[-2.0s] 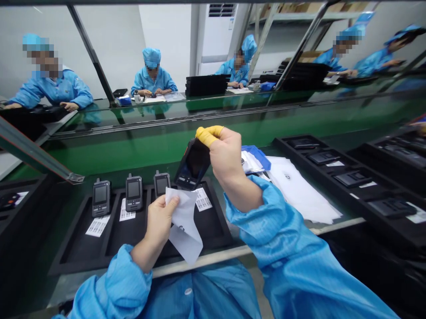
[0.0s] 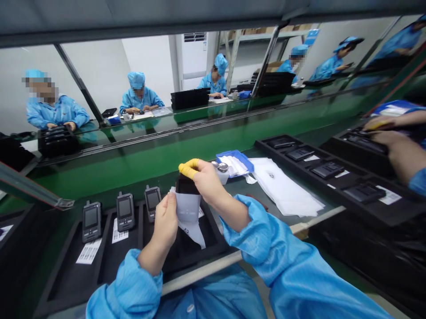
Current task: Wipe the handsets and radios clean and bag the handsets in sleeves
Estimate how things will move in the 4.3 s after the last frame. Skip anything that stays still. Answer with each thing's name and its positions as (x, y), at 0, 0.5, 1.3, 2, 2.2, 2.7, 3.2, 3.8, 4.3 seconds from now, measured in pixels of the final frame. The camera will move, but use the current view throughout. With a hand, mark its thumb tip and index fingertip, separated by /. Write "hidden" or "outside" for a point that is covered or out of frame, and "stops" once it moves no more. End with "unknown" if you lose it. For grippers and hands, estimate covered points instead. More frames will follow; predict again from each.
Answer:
black handset: (153, 201) (153, 201) (153, 201) (153, 201) (153, 201) (155, 202) (156, 203) (125, 174) (119, 185)
white plastic sleeve: (188, 221) (182, 200) (194, 216) (190, 214) stops
white plastic sleeve: hidden hidden hidden (268, 165) (216, 175) (124, 233) (117, 234) (114, 231) (121, 230)
left hand: (172, 192)/(183, 200) (162, 188)/(170, 177) (194, 193)/(189, 199) (197, 199)/(194, 189) (216, 217)/(206, 185) (106, 215)/(113, 223) (95, 217)/(108, 220) (113, 218)/(117, 219) (121, 216)/(125, 220)
right hand: (175, 164)/(183, 170) (181, 196)/(178, 185) (247, 166)/(242, 164) (264, 161)/(261, 163) (216, 165)/(215, 170) (158, 181)/(160, 198) (147, 182)/(152, 181) (127, 147)/(131, 150) (128, 143)/(132, 150)

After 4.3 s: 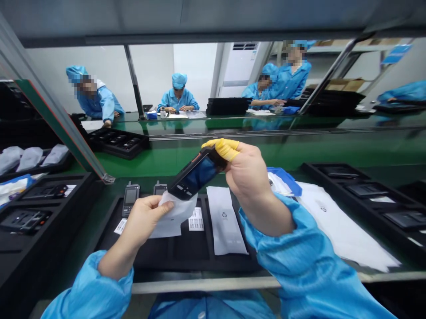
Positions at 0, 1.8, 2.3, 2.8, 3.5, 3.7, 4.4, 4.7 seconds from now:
black handset: (160, 190) (160, 190) (160, 190) (160, 190) (160, 190) (160, 190) (164, 195) (164, 165)
white plastic sleeve: (172, 215) (197, 216) (193, 215) (190, 221) stops
white plastic sleeve: hidden hidden hidden (331, 200) (165, 238) (153, 238) (142, 235) (154, 232)
left hand: (177, 203)/(174, 207) (201, 207)/(191, 200) (190, 212)/(176, 195) (197, 209)/(197, 185) (172, 217)/(175, 218) (151, 211)/(151, 220) (139, 207)/(141, 213) (145, 205)/(146, 215)
right hand: (215, 137)/(208, 144) (198, 194)/(195, 188) (332, 201)/(340, 202) (337, 180)/(332, 178) (180, 226)/(171, 235) (172, 185)/(164, 179) (158, 180)/(160, 182) (171, 138)/(172, 142)

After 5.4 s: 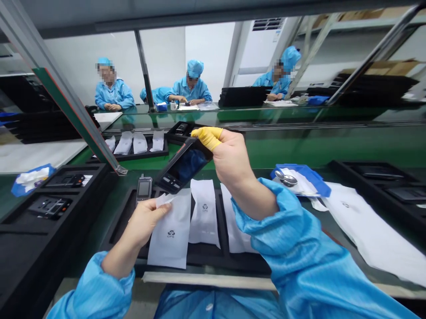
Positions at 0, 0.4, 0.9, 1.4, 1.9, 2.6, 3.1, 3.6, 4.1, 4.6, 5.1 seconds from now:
black handset: (186, 166) (191, 180) (183, 197) (169, 195) hidden hidden hidden hidden hidden hidden hidden
white plastic sleeve: (170, 230) (173, 233) (174, 229) (167, 210) (159, 197) (167, 217) (172, 218) stops
white plastic sleeve: hidden hidden hidden hidden hidden hidden hidden (306, 163) (170, 250) (132, 220) (124, 228)
left hand: (174, 204)/(171, 208) (177, 205)/(174, 214) (173, 198)/(175, 210) (152, 187)/(162, 183) (150, 178)/(162, 172) (173, 183)/(172, 186) unknown
right hand: (195, 127)/(192, 133) (190, 151)/(190, 156) (173, 169)/(172, 171) (175, 205)/(168, 190) (167, 192)/(166, 187) (257, 164)/(256, 153) (370, 201)/(371, 199) (318, 181)/(311, 180) (180, 230)/(181, 234) (142, 174)/(146, 175) (141, 174)/(146, 173)

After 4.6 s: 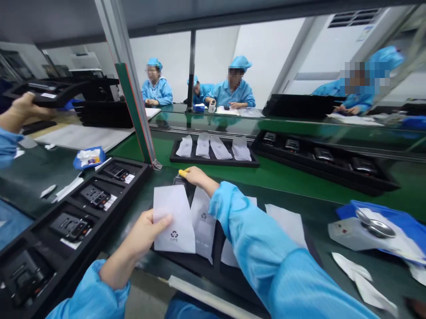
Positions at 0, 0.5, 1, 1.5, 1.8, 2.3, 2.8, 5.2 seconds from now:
black handset: (181, 183) (179, 191) (200, 174) (248, 191) (260, 201) (230, 211) hidden hidden
white plastic sleeve: (288, 228) (288, 228) (288, 228) (288, 228) (288, 228) (288, 228) (288, 228) (260, 159)
white plastic sleeve: (231, 248) (231, 248) (231, 248) (231, 248) (231, 248) (231, 248) (231, 248) (230, 157)
white plastic sleeve: (203, 223) (203, 223) (203, 223) (203, 223) (203, 223) (203, 223) (203, 223) (204, 155)
white plastic sleeve: (174, 222) (167, 228) (169, 230) (198, 242) (202, 245) (219, 238) (201, 214) (185, 153)
black foam tray: (220, 253) (220, 253) (220, 253) (220, 253) (220, 253) (220, 253) (220, 253) (218, 166)
left hand: (173, 216)/(176, 218) (169, 211)/(168, 212) (174, 210)/(171, 216) (207, 220)/(196, 216) (211, 217)/(201, 217) (211, 203)/(206, 216) (191, 185)/(196, 183) (189, 171)/(192, 168)
right hand: (179, 173)/(182, 175) (177, 172)/(180, 172) (203, 153)/(202, 155) (283, 141)/(273, 148) (278, 157)/(272, 165) (223, 181)/(225, 184) (208, 194)/(205, 169) (278, 169)/(282, 161)

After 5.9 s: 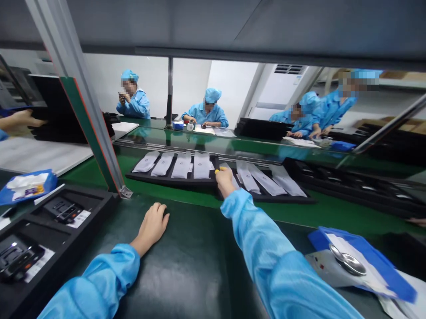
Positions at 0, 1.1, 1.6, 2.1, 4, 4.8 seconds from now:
white plastic sleeve: (202, 166) (282, 201) stops
white plastic sleeve: (182, 166) hidden (252, 193) stops
white plastic sleeve: (163, 164) hidden hidden hidden (254, 199) (254, 199)
white plastic sleeve: (146, 162) hidden hidden hidden (231, 193) (231, 193)
black foam tray: (174, 172) (222, 183) stops
black foam tray: (409, 253) outside outside hidden (194, 300) (205, 308)
black radio with belt clip: hidden hidden hidden hidden (285, 314) (263, 314)

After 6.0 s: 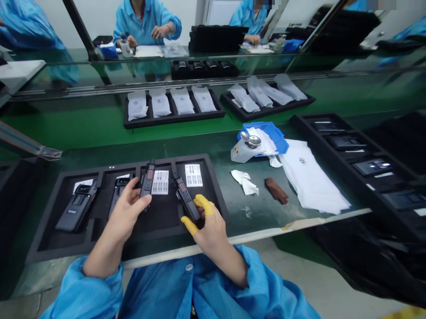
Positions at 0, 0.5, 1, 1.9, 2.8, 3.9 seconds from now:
black radio with belt clip: (187, 198) (185, 198) (193, 191) (197, 201) (194, 209) (205, 205)
black radio with belt clip: (147, 182) (153, 195) (152, 197) (156, 204) (163, 212) (135, 205)
left hand: (151, 193)/(139, 178) (163, 216)/(157, 195) (163, 218)/(158, 196) (169, 214)/(153, 193) (167, 214)/(155, 196) (134, 221)/(132, 184)
right hand: (186, 215)/(194, 195) (181, 209)/(188, 184) (192, 200)/(195, 183) (197, 211)/(200, 195) (197, 215)/(198, 203) (206, 197)/(195, 195)

